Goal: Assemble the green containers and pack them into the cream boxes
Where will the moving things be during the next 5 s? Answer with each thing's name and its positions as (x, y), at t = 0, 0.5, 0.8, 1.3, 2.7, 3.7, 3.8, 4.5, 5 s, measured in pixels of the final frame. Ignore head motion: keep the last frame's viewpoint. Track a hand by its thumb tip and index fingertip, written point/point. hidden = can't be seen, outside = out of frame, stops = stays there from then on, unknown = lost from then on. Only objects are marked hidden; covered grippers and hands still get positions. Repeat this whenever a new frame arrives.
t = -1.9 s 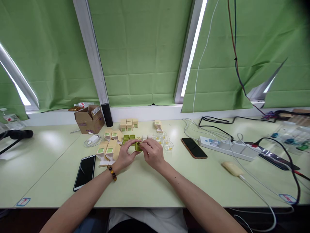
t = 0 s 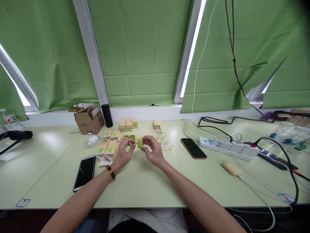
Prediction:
green container base: (140, 144) (139, 145) (140, 143) (139, 144) (138, 143) (142, 140) (142, 141) (133, 140) (131, 139)
left hand: (135, 144)/(135, 144) (135, 144)/(135, 146) (132, 141)/(133, 144) (138, 148)/(138, 139) (137, 147)/(137, 139) (133, 146)/(136, 137) (134, 147)/(137, 137) (137, 144)/(133, 137) (130, 139)/(131, 139)
right hand: (142, 148)/(143, 140) (141, 149)/(142, 141) (143, 148)/(143, 139) (143, 148)/(139, 139) (143, 149)/(137, 145) (146, 140)/(143, 143) (147, 138)/(144, 144) (152, 137)/(150, 139) (147, 147)/(146, 145)

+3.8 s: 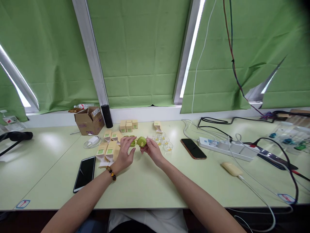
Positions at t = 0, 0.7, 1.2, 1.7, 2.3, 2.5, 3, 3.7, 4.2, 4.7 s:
green container base: (141, 142) (133, 141) (131, 139) (130, 138) (130, 138) (131, 139) (134, 141) (136, 143) (137, 143) (135, 143)
white rounded insert: hidden (145, 147) (144, 146) (145, 139) (145, 139) (144, 141) (142, 143) (141, 144) (141, 143) (139, 144)
left hand: (134, 147)/(136, 137) (136, 145)/(133, 137) (130, 139)/(131, 140) (127, 137)/(127, 132) (128, 138)/(130, 136) (129, 139)/(131, 134) (134, 145)/(133, 136) (137, 148)/(137, 138) (139, 149)/(138, 139) (139, 147)/(135, 138)
right hand: (147, 138)/(144, 144) (152, 137)/(150, 139) (147, 147)/(146, 146) (147, 140)/(144, 138) (148, 139)/(145, 136) (144, 144)/(146, 136) (141, 145)/(144, 136) (140, 145)/(144, 138) (141, 144)/(144, 140) (137, 149)/(141, 141)

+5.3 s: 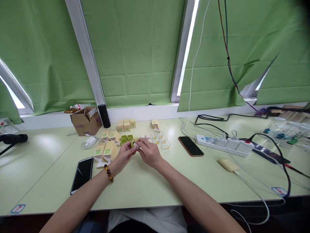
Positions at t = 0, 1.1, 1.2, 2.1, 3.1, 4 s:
left hand: (137, 147)/(138, 144) (137, 145)/(136, 139) (137, 146)/(136, 139) (137, 146)/(138, 142) (132, 143)/(136, 141) (136, 148)/(132, 138)

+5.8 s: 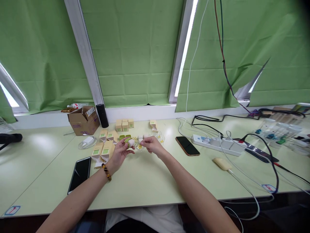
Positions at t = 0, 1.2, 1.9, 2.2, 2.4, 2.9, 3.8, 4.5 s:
clear plastic cover: (139, 145) (150, 139) (141, 141) (139, 142) (138, 142) (137, 142) (139, 143) (138, 146)
left hand: (129, 143)/(130, 139) (126, 142)/(128, 138) (130, 144)/(126, 135) (131, 144)/(128, 135) (132, 145)/(129, 136) (133, 146)/(131, 137) (136, 147)/(132, 140) (135, 149)/(133, 141)
right hand: (139, 143)/(141, 146) (152, 134)/(148, 136) (139, 144)/(142, 136) (136, 147)/(139, 139) (135, 147)/(139, 139) (134, 148)/(138, 140) (134, 148)/(138, 138) (132, 151)/(139, 139)

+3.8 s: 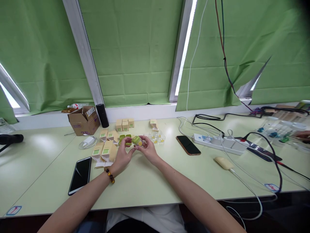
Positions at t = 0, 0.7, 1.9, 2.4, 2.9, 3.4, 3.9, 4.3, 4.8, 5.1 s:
green container base: (136, 140) (137, 142) (134, 140) (138, 140) (146, 142) (143, 139) (140, 145) (139, 149) stops
clear plastic cover: (139, 142) (138, 146) (135, 143) (139, 143) (144, 140) (140, 142) (140, 149) (138, 152) stops
left hand: (136, 146)/(132, 139) (135, 149)/(134, 140) (133, 146)/(132, 138) (133, 146)/(131, 137) (125, 141)/(126, 137) (115, 134)/(118, 136) (119, 135)/(121, 139) (123, 138)/(125, 142) (127, 142)/(127, 143) (128, 142)/(128, 144)
right hand: (135, 148)/(139, 137) (132, 151)/(140, 139) (134, 148)/(136, 135) (143, 139)/(140, 138) (147, 140)/(143, 135) (142, 141)/(142, 132) (136, 153)/(137, 140) (133, 156)/(137, 143) (153, 128)/(154, 126) (150, 126)/(154, 127)

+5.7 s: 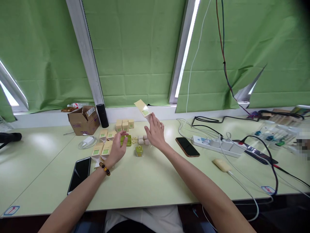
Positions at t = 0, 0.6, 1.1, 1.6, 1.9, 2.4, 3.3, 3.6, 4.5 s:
cream cardboard box: (144, 109) (131, 133) (139, 139) (143, 138) (142, 139) (142, 149) (136, 138) (136, 137) (139, 139)
left hand: (127, 137)/(127, 133) (131, 136)/(131, 131) (138, 147)/(130, 132) (138, 147)/(132, 134) (140, 148)/(135, 137) (134, 150)/(135, 146) (134, 147)/(128, 134) (132, 142)/(126, 133) (138, 147)/(136, 137)
right hand: (146, 125)/(150, 114) (146, 147)/(147, 139) (146, 146)/(147, 136) (148, 142)/(149, 135) (146, 143)/(149, 135) (146, 151)/(146, 141) (144, 152)/(150, 138) (144, 151)/(143, 139) (145, 148)/(143, 139)

